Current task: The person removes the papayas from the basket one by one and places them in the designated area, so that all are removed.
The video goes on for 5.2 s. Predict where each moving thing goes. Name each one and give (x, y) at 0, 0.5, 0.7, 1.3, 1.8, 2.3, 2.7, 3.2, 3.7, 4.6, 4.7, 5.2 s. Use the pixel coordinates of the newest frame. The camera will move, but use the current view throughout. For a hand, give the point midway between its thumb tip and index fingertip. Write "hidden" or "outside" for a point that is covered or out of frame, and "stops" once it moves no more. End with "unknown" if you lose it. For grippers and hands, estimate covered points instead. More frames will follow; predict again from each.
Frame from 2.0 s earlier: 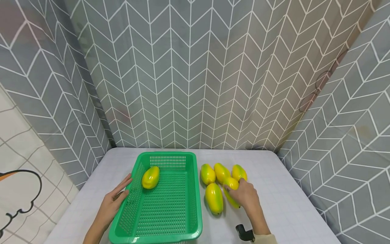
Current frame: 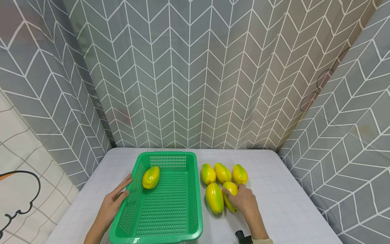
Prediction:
right hand: (232, 193) (234, 185) (232, 182) (219, 172) (204, 168) (190, 166) (179, 163) (173, 158) (161, 162) (149, 169) (148, 169) (145, 173)

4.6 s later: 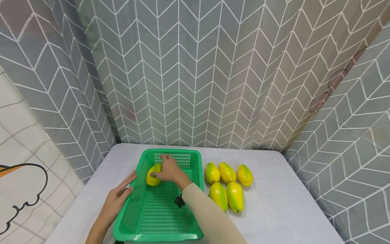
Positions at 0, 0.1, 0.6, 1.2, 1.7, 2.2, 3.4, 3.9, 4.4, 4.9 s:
yellow-green papaya: (154, 175) (154, 175) (154, 175) (154, 175) (154, 175) (157, 173) (158, 174) (163, 169) (168, 162) (181, 156)
right hand: (153, 166) (152, 166) (149, 170) (149, 173) (149, 175) (154, 173) (153, 174) (159, 169) (165, 162) (177, 156)

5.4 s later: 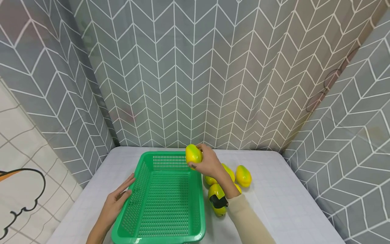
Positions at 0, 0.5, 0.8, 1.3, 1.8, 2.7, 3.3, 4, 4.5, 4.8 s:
yellow-green papaya: (194, 156) (206, 159) (213, 163) (227, 169) (237, 172) (252, 190) (252, 199) stops
right hand: (190, 156) (203, 158) (212, 161) (226, 168) (237, 172) (251, 189) (250, 198) stops

